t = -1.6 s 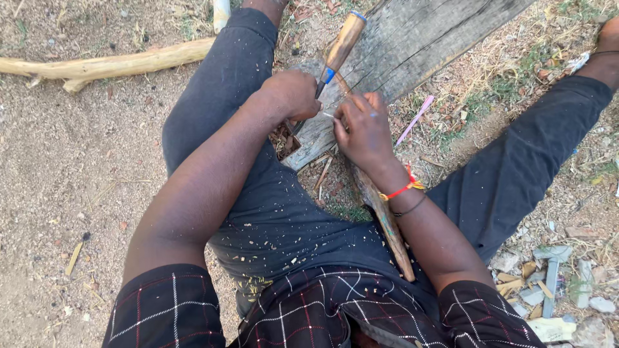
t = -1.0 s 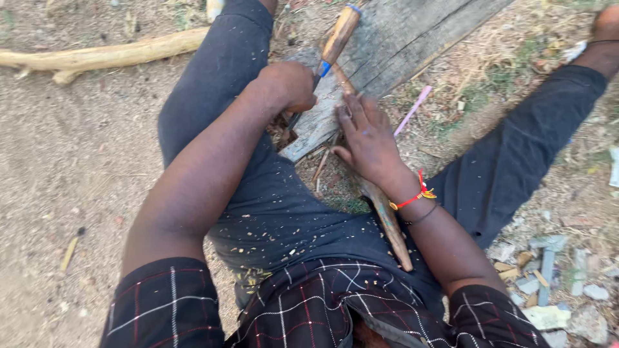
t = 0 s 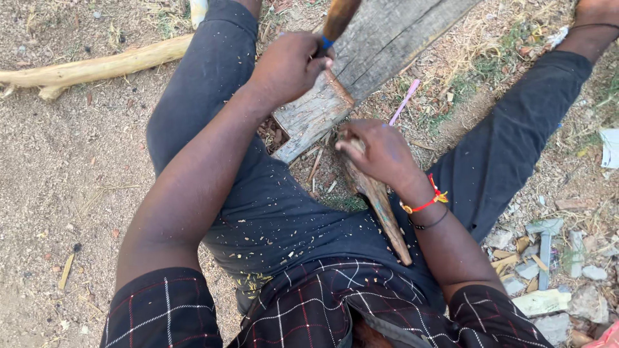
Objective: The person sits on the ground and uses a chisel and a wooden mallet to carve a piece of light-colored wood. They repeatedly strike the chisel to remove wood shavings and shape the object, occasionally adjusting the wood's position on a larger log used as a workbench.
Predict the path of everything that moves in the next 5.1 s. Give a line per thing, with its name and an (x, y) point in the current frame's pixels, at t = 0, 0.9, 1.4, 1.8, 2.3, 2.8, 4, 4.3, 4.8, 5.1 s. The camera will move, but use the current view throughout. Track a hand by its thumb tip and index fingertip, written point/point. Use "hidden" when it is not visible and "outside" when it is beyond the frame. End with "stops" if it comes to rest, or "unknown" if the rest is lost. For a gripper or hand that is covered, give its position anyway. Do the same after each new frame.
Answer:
wooden-handled chisel: (332, 29) (312, 24) outside outside (270, 62) (299, 70) (403, 123) (442, 193) (363, 166) (345, 165)
wooden mallet: (374, 193) (374, 193) (356, 193) (385, 212) (420, 217) (418, 212) (365, 237) stops
short whitish wooden stick: (198, 12) (198, 12) (198, 12) (198, 12) (198, 12) (198, 12) (198, 12) (198, 12) (198, 12) outside
left hand: (330, 62)/(324, 58) (329, 51)/(315, 42) (292, 28)/(284, 23) (302, 26)/(288, 22) (277, 71)/(263, 64) (307, 78)/(295, 78) (392, 171)/(396, 164) (397, 232)/(395, 221) outside (206, 21)/(183, 2)
right hand: (339, 148)/(345, 133) (348, 200)/(368, 149) (359, 206)/(351, 161) (354, 224)/(352, 193) (354, 223)/(357, 207) (354, 224)/(360, 208) (395, 218)/(399, 191) (404, 217)/(391, 205) (360, 206)/(354, 177) (348, 201)/(341, 173)

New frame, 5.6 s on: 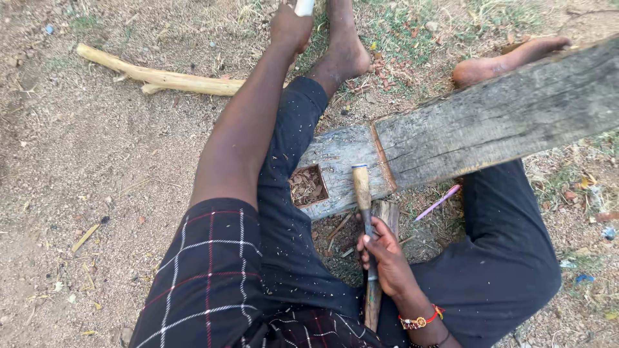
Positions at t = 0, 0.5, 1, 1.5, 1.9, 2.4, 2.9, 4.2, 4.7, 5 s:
wooden-handled chisel: (366, 213) (376, 209) (389, 207) (385, 230) (376, 270) (388, 224) stops
short whitish wooden stick: (305, 7) (396, 26) (391, 109) (444, 177) (479, 222) (443, 152) (407, 138) (373, 106) (375, 119) (374, 131)
left hand: (308, 21)/(294, 18) (380, 24)/outside (416, 97)/(409, 88) (432, 213)/(443, 171) (438, 251)/(463, 212) (438, 169)/(432, 151) (440, 117)/(436, 81) (392, 92)/(380, 85) (391, 98)/(370, 96) (391, 101)/(373, 93)
right hand: (365, 239)/(360, 219) (372, 239)/(369, 217) (381, 234)/(379, 217) (379, 240)/(377, 236) (379, 239)/(376, 243) (380, 237)/(377, 235) stops

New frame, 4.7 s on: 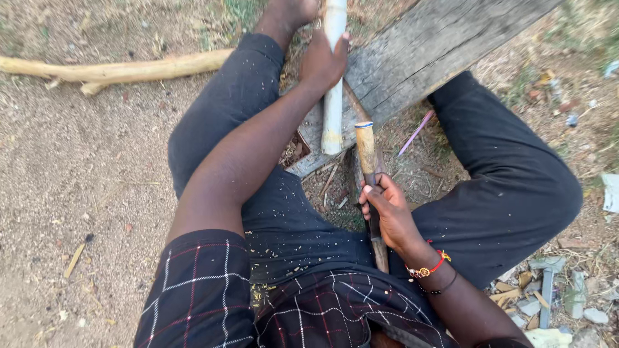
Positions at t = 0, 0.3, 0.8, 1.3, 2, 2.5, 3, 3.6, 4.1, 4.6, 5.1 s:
wooden-handled chisel: (368, 169) (365, 169) (366, 165) (372, 158) (373, 158) (386, 137) (361, 69) (343, 66) (359, 77) (351, 81) (374, 80)
short whitish wooden stick: (334, 63) (334, 76) (338, 87) (342, 82) (333, 81) (341, 61) (341, 61) (341, 61) (341, 61) (330, 57) (326, 43)
left hand: (347, 36)/(325, 38) (347, 39)/(327, 33) (337, 48)/(323, 41) (342, 69)/(326, 45) (343, 56)/(315, 27) (371, 121)/(368, 107) (363, 103)/(349, 85) (355, 88)/(342, 61) (378, 106)/(360, 71) (379, 95)/(359, 89) (406, 98)/(382, 87)
right hand: (366, 188)/(364, 186) (364, 186)/(360, 184) (365, 186)/(361, 183) (371, 179)/(367, 175) (373, 182)/(372, 175) (381, 171)/(378, 155) (382, 188)/(385, 156) (361, 223)/(382, 165) (360, 211)/(375, 167) (354, 161)/(372, 145) (343, 150)/(353, 145)

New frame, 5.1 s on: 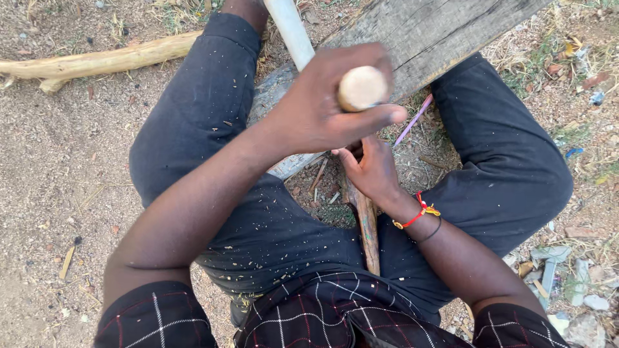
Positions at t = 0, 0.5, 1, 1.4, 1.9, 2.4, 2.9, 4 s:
wooden-handled chisel: (362, 92) (369, 104) (375, 109) (375, 105) (393, 94) (355, 75) (353, 83) (393, 106)
short whitish wooden stick: (300, 48) (315, 52) (318, 59) (319, 58) (294, 52) (294, 52) (294, 52) (301, 34)
left hand: (401, 117)/(372, 100) (413, 124)/(387, 109) (419, 127)/(394, 116) (417, 121)/(392, 111) (436, 103)/(407, 101) (395, 83)/(371, 83) (396, 95)/(377, 92) (315, 55)/(318, 50)
right hand: (335, 148)/(346, 141) (348, 146)/(352, 139) (342, 145)/(348, 121) (345, 145)/(351, 139) (354, 207)/(374, 166) (349, 209)/(366, 171) (335, 155)/(354, 118) (362, 144)/(355, 135)

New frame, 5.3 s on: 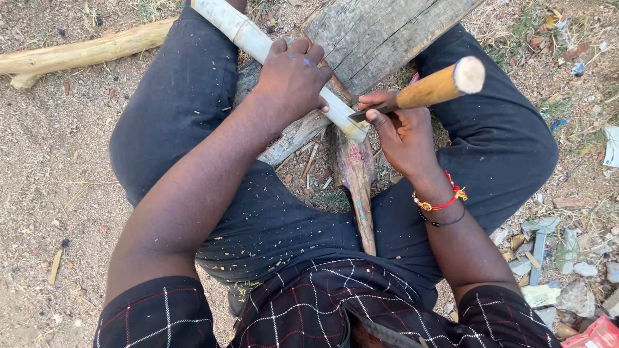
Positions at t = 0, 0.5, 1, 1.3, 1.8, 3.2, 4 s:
wooden-handled chisel: (414, 96) (423, 97) (407, 89) (404, 88) (403, 79) (387, 66) (389, 67)
wooden mallet: (355, 179) (355, 179) (355, 179) (355, 179) (355, 179) outside (523, 28)
short whitish wooden stick: (276, 60) (281, 69) (271, 58) (282, 53) (279, 51) (287, 49) (301, 33)
left hand: (322, 113)/(318, 78) (337, 109)/(320, 73) (326, 100)/(313, 63) (326, 95)/(340, 87) (359, 104)/(367, 90) (361, 106)/(361, 91) (365, 108)/(361, 95)
right hand: (367, 112)/(364, 102) (380, 112)/(376, 100) (364, 105)/(363, 94) (361, 99)/(362, 90) (359, 99)/(362, 89) (525, 115)/(596, 33) (563, 61)/(601, 26)

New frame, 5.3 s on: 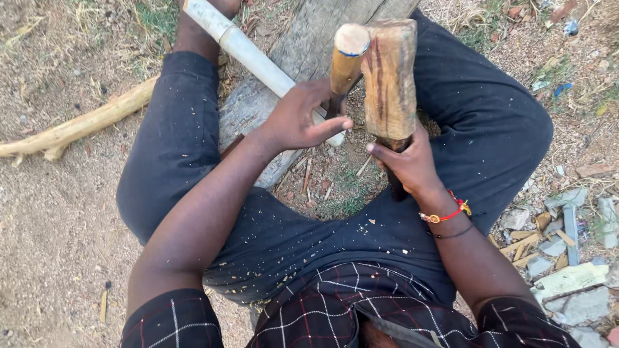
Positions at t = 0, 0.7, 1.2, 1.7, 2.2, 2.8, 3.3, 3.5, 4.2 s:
wooden-handled chisel: (344, 70) (310, 66) (298, 62) (298, 68) (299, 63) (299, 72) (291, 70) (298, 71) (296, 73)
wooden mallet: (391, 97) (386, 95) (392, 63) (319, 17) (394, 16) (489, 15) (393, 4) (483, 35) outside
left hand: (350, 127)/(336, 110) (324, 102)/(322, 89) (338, 68)/(320, 69) (332, 72)/(319, 71) (333, 67)/(314, 73) (329, 77)/(312, 81) (324, 74)/(306, 77) (329, 78)/(312, 83) (330, 77)/(310, 82)
right hand: (369, 147)/(382, 121) (369, 146)/(378, 128) (379, 119)/(393, 86) (408, 23)/outside outside (441, 11)/outside (425, 26)/outside (430, 17)/outside (425, 21)/outside

